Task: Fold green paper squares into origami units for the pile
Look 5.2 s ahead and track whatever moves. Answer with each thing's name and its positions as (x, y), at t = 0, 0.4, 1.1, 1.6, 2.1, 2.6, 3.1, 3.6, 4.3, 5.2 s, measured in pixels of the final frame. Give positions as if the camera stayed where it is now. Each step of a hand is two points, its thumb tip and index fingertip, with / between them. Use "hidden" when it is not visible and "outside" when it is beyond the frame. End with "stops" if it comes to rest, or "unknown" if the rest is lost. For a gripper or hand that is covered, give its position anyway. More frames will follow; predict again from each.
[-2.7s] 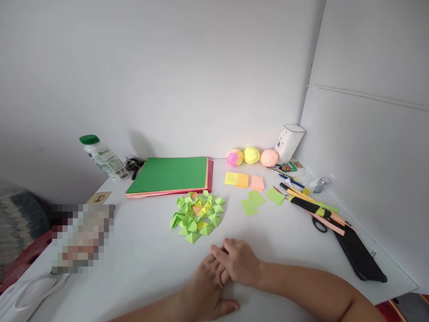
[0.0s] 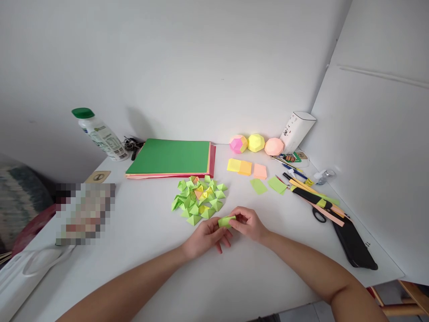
right hand: (230, 222)/(231, 219) (229, 219)/(230, 223) (230, 218)/(231, 222) (229, 218)/(231, 223) (230, 218)/(230, 222) (230, 218)/(231, 222) (230, 218)/(231, 222) (230, 219)/(232, 222) (230, 232)/(232, 229) (232, 222)/(233, 221)

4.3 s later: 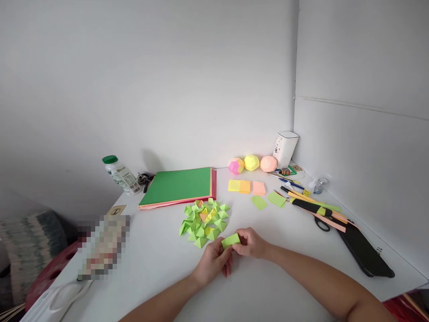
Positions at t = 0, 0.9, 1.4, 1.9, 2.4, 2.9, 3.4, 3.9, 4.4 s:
left hand: (233, 245)/(229, 252) (230, 242)/(227, 249) (230, 242)/(225, 250) (228, 239)/(223, 244) (227, 238)/(225, 241) (227, 239)/(226, 239) (222, 233)/(227, 238) (227, 239)/(229, 238) (230, 240)/(231, 246)
right hand: (235, 250)/(236, 247) (236, 240)/(237, 238) (236, 241)/(238, 241) (235, 236)/(234, 232) (235, 235)/(229, 229) (234, 237)/(229, 230) (236, 233)/(227, 234) (235, 235)/(228, 238) (236, 234)/(232, 226)

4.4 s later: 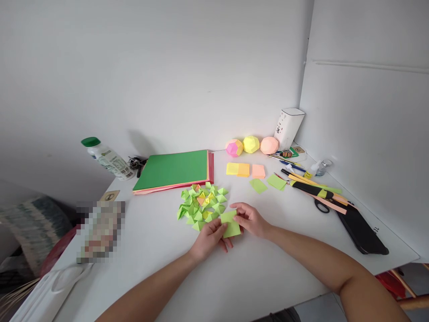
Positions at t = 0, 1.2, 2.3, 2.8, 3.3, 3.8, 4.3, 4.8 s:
small green paper square: (230, 224) (227, 219) (227, 216) (227, 217) (226, 216) (225, 216) (226, 218) (227, 221)
right hand: (235, 217)/(231, 209) (232, 223)/(233, 225) (232, 221)/(234, 224) (233, 219)/(235, 220) (231, 220)/(236, 225) (231, 218)/(236, 226) (231, 220)/(238, 227) (233, 227)/(236, 228)

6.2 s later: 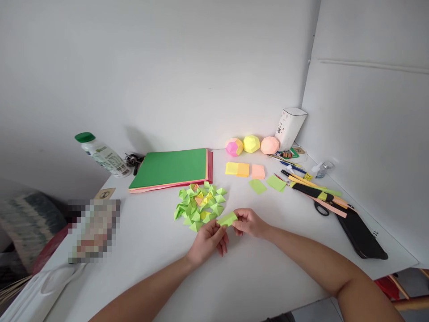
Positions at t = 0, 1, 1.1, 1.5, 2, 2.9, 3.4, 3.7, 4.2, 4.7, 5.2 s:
left hand: (228, 224)/(222, 233) (226, 224)/(220, 231) (225, 224)/(220, 231) (225, 224)/(220, 231) (226, 226)/(222, 232) (224, 223)/(217, 226) (224, 231)/(228, 218) (225, 232)/(227, 217) (226, 230)/(229, 222) (226, 230)/(230, 227) (225, 230)/(230, 229)

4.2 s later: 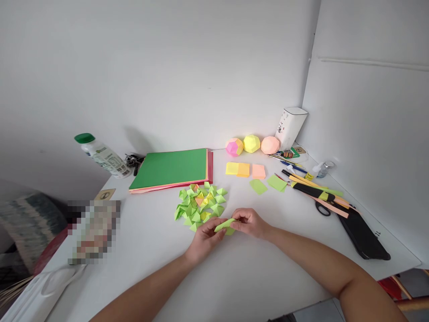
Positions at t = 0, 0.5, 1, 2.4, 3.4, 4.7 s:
small green paper square: (226, 225) (226, 227) (227, 228) (229, 231) (230, 235) (230, 238)
left hand: (227, 230)/(229, 222) (227, 230)/(231, 227) (226, 231)/(230, 230) (226, 228)/(225, 220) (226, 226)/(221, 230) (227, 227)/(223, 231)
right hand: (232, 225)/(235, 226) (231, 224)/(231, 224) (232, 223)/(231, 224) (231, 225)/(229, 227) (231, 228)/(228, 229) (230, 230)/(226, 231)

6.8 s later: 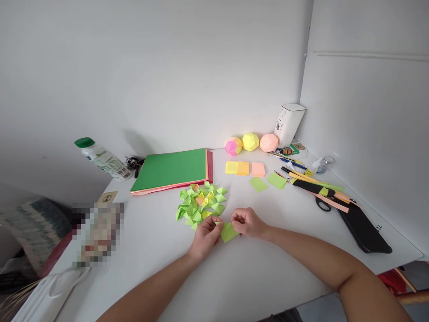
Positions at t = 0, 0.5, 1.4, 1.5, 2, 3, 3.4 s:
left hand: (224, 221)/(221, 225) (226, 223)/(223, 227) (222, 220)/(219, 217) (222, 220)/(218, 215) (225, 224)/(221, 218) (224, 225)/(221, 217) (221, 226)/(218, 223)
right hand: (234, 225)/(236, 226) (230, 226)/(233, 228) (232, 216)/(235, 221) (232, 218)/(235, 223) (231, 230)/(236, 225) (230, 231)/(224, 221) (230, 227)/(237, 226)

